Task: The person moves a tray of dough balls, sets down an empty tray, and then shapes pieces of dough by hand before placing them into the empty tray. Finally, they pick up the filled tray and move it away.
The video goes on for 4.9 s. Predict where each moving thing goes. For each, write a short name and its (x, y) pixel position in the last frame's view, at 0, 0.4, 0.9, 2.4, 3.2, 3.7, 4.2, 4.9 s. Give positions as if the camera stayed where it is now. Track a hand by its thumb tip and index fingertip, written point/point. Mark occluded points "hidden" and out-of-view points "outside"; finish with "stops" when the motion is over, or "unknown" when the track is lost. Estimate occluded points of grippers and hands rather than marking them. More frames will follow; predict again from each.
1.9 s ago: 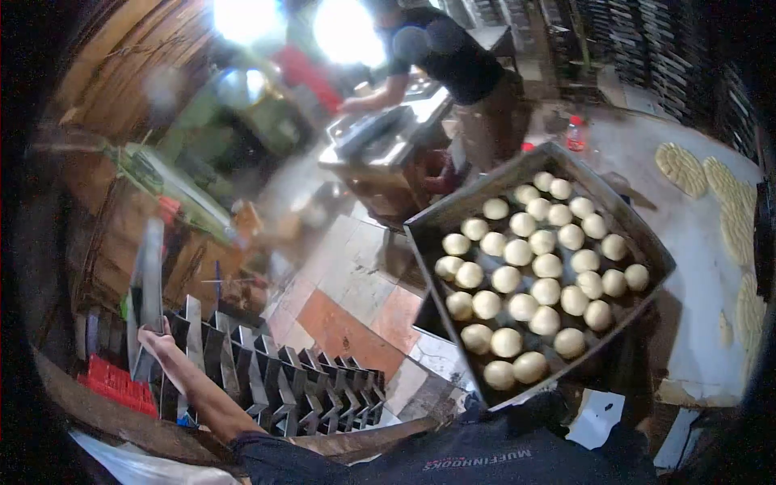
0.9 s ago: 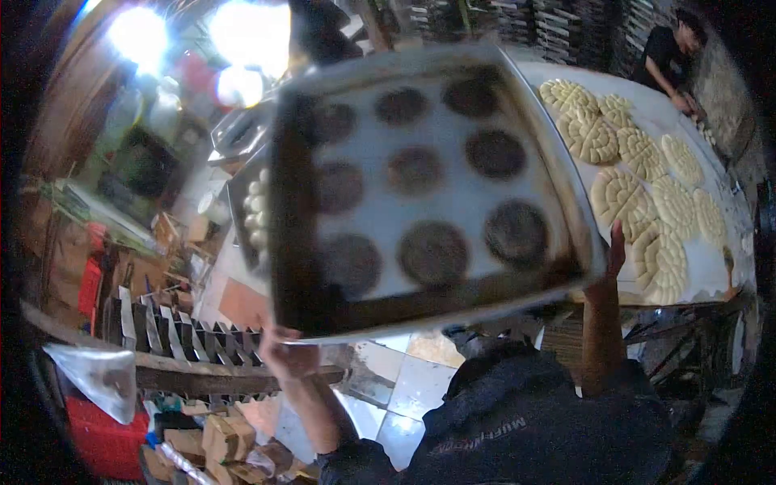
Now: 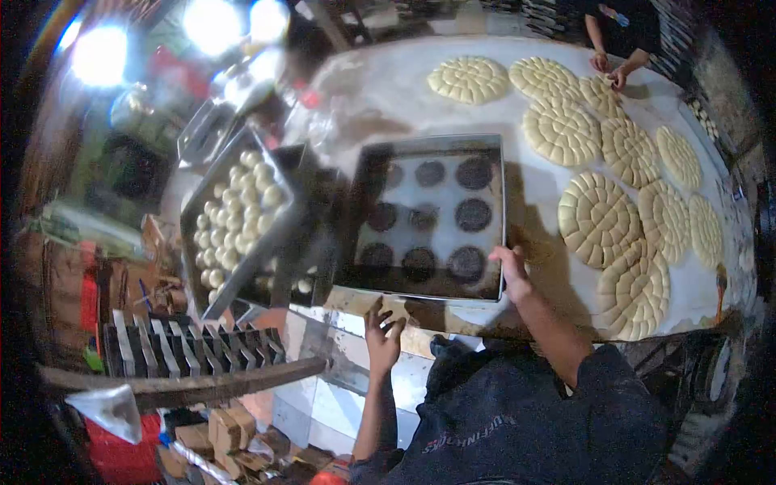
square metal tray with nine dark circles: (423, 218) (416, 169) (422, 146) stops
irregular lump of spare dough: hidden hidden (527, 231) (519, 180) (528, 194) stops
small dough ball: hidden hidden hidden hidden (372, 281) (464, 249) (483, 236) hidden
small dough ball: hidden hidden hidden hidden hidden (544, 180) (524, 225) hidden
left hand: (401, 317)/(384, 297) (373, 311)/(373, 294) (404, 241)/(379, 217) (524, 175)/(511, 174) (380, 274)/(372, 267) (476, 243)/(468, 240) (486, 229)/(476, 223) (488, 229)/(480, 217)
right hand: (494, 249)/(495, 253) (474, 187)/(478, 188) (532, 234)/(539, 219) (530, 237)/(535, 222) (497, 221)/(503, 205) (538, 177)/(540, 167) (523, 224)/(529, 221) (525, 251)/(531, 241)

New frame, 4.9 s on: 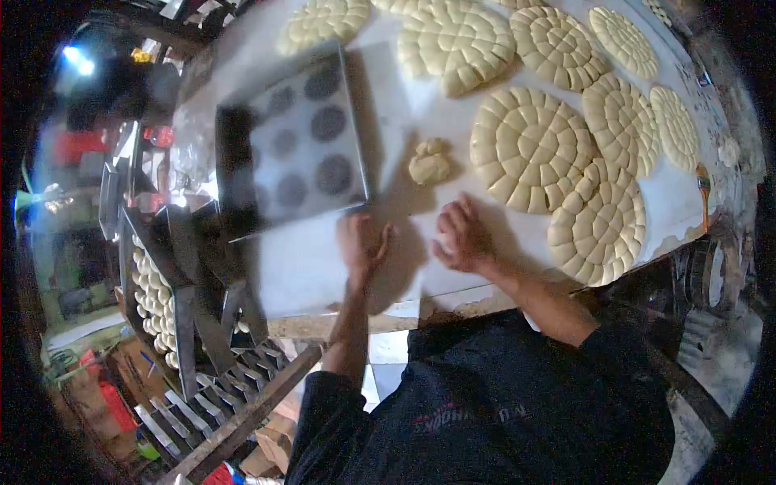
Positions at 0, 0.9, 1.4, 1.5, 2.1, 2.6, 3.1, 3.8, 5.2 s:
irregular lump of spare dough: (429, 164) (429, 164) (422, 164) (403, 174) (405, 185) (436, 174) (411, 135) stops
small dough ball: hidden hidden hidden hidden hidden hidden hidden (470, 235) (262, 210)
left hand: (387, 229)/(372, 219) (356, 223)/(353, 214) (324, 275)/(322, 265) (309, 271)/(307, 260) (413, 257)/(417, 245) (444, 189)/(435, 167) (427, 246)/(409, 221) (370, 248)/(365, 240) (309, 138)/(296, 123)
right hand: (439, 246)/(444, 229) (423, 206)/(427, 201) (428, 135)/(431, 130) (400, 145)/(405, 139) (418, 256)/(428, 259) (515, 247)/(516, 242) (466, 263)/(466, 259) (459, 232)/(461, 226) (467, 242)/(471, 242)

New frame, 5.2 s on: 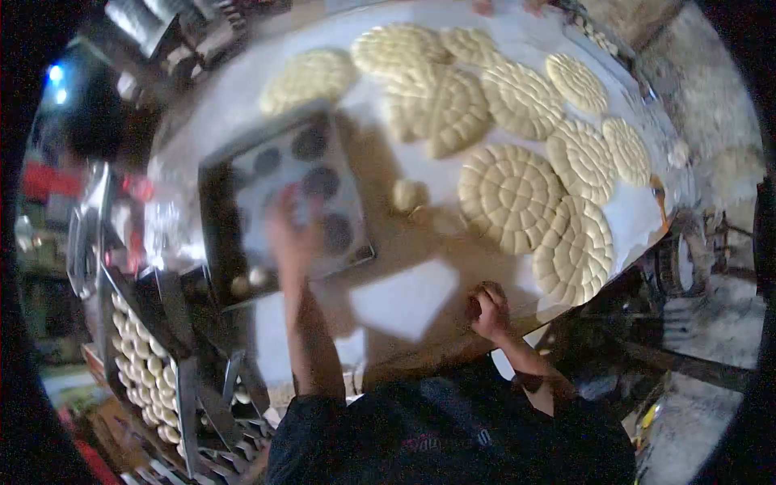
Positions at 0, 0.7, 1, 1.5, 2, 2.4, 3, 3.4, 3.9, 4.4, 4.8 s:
small dough ball: hidden hidden (427, 291) (354, 340) hidden hidden hidden hidden (282, 264) stops
small dough ball: hidden hidden (445, 269) (470, 284) hidden hidden hidden (333, 281) (322, 270) (312, 259) (305, 252)
left hand: (319, 206)/(303, 189) (457, 145)/(438, 140) (437, 281)/(420, 263) (368, 337)/(363, 332) (425, 315)/(414, 303) (407, 287)/(404, 280) (384, 343)/(385, 329) (287, 269)/(283, 260) (350, 183)/(342, 165) (403, 86)/(408, 90) (387, 137)/(373, 137)
right hand: (471, 293)/(475, 293) (500, 282)/(506, 279) (466, 298)/(468, 292) (481, 297)/(481, 292) (450, 332)/(446, 318) (435, 314)/(432, 298) (441, 321)/(438, 319) (304, 296)/(304, 281) (441, 295)/(443, 284) (497, 272)/(501, 262) (486, 268)/(490, 267)

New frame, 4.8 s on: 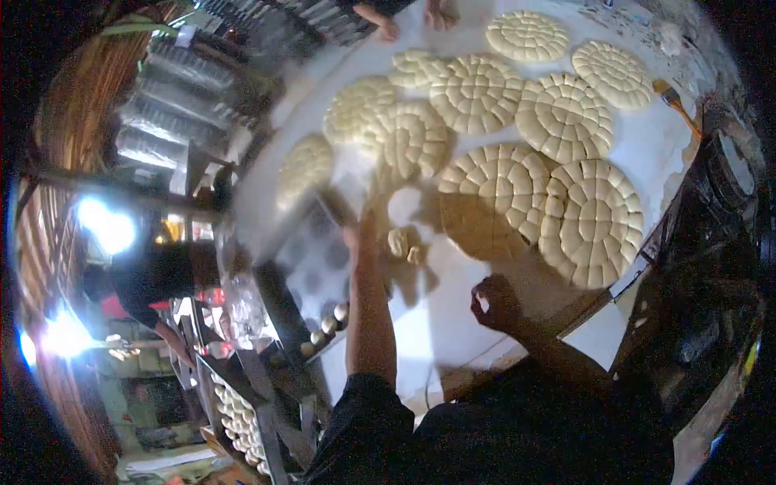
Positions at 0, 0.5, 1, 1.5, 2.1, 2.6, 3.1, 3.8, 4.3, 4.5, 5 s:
small dough ball: hidden (386, 370) (392, 368) hidden hidden (349, 312) (370, 313) stops
small dough ball: hidden (436, 336) (499, 326) (480, 314) (445, 325) (415, 332) (384, 304) stops
left hand: (370, 209)/(362, 212) (390, 375)/(377, 363) (403, 361)/(393, 355) (406, 342)/(400, 339) (405, 324)/(402, 318) (349, 317)/(340, 306) (358, 277)/(338, 255) (387, 230)/(399, 198) (376, 159)/(378, 159) (377, 167)/(377, 169) (346, 343)/(335, 337)
right hand: (476, 294)/(478, 293) (414, 370)/(417, 357) (475, 333)/(479, 324) (464, 317)/(460, 308) (434, 307)/(432, 301) (384, 341)/(388, 333) (436, 323)/(437, 317) (448, 274)/(444, 257) (501, 301)/(490, 288) (498, 305)/(485, 293) (491, 318)/(486, 305)

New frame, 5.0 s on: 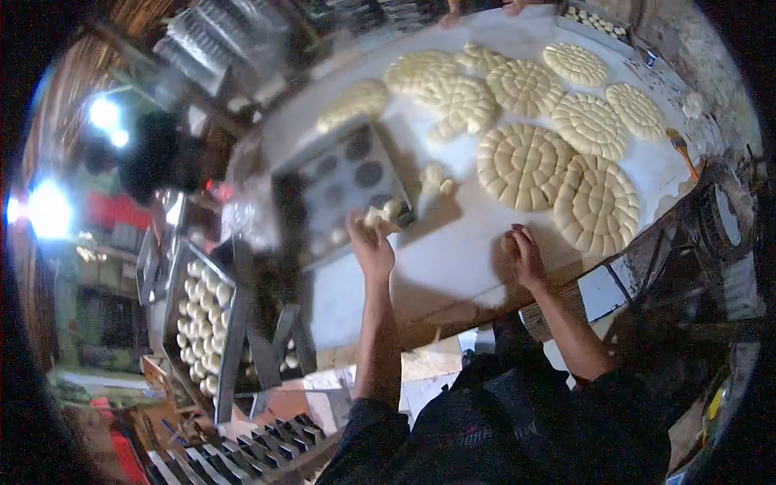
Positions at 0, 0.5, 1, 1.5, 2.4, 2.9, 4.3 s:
small dough ball: (373, 219) hidden hidden hidden hidden hidden (305, 247)
small dough ball: (390, 211) (514, 273) (505, 263) (488, 246) (379, 240) (329, 237) (320, 233)
left hand: (376, 215)/(365, 209) (419, 283)/(413, 273) (424, 266)/(421, 261) (424, 253)/(420, 248) (398, 286)/(392, 274) (320, 252)/(304, 246) (451, 146)/(440, 153)
right hand: (508, 244)/(504, 233) (502, 265)/(502, 258) (490, 253)/(488, 245) (481, 232)/(480, 224) (483, 251)/(485, 252) (306, 247)/(303, 237) (493, 221)/(498, 218)

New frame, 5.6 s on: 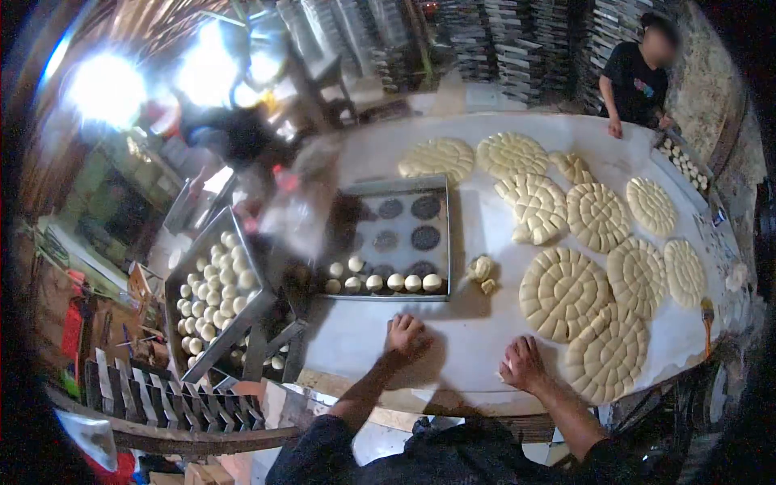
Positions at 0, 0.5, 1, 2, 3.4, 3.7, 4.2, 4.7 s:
small dough ball: (507, 367) hidden hidden (396, 251) stops
small dough ball: hidden hidden hidden hidden hidden (495, 302) (395, 330) hidden
small dough ball: hidden hidden hidden hidden hidden (507, 312) (504, 348) hidden
left hand: (429, 342)/(423, 328) (444, 324)/(444, 317) (446, 314)/(445, 302) (382, 253)/(376, 238) (547, 211)/(544, 213) (510, 304)/(506, 296) (405, 331)/(407, 324) (465, 343)/(466, 335)
right hand: (499, 361)/(508, 356) (500, 336)/(504, 330) (490, 317)/(493, 310) (411, 266)/(411, 260) (540, 333)/(543, 330) (516, 338)/(515, 343) (505, 343)/(513, 344) (476, 365)/(480, 353)

